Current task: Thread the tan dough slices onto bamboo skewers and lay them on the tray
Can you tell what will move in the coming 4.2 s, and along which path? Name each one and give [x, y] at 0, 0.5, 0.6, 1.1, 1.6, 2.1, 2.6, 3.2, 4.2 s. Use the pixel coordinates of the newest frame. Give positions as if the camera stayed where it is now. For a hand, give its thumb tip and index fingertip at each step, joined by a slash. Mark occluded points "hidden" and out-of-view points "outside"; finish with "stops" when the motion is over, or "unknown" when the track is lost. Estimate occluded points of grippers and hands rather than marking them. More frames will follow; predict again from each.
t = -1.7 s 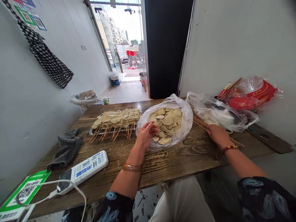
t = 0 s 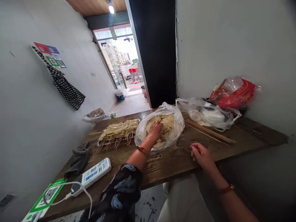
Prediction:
bamboo skewer: [193, 149] [192, 148] [191, 148] [176, 154] [173, 154] [172, 153] [165, 153] [166, 153] [168, 152]
tan dough slice: hidden [160, 122] [161, 125] [159, 134] [157, 136] stops
left hand: [163, 132]/[164, 127] [160, 123]/[159, 125] [160, 125]/[159, 126] [159, 133]/[158, 134] [157, 136]/[158, 135] [156, 136]/[153, 134] [154, 134]/[152, 133] [155, 136]/[152, 133] [158, 136]/[156, 135]
right hand: [191, 147]/[190, 148] [192, 147]/[189, 148] [190, 147]/[187, 147] [173, 151]/[170, 153] [174, 155]/[169, 152] [173, 156]/[169, 153] [166, 156]/[163, 153] [167, 155]/[164, 152] [167, 154]/[163, 150]

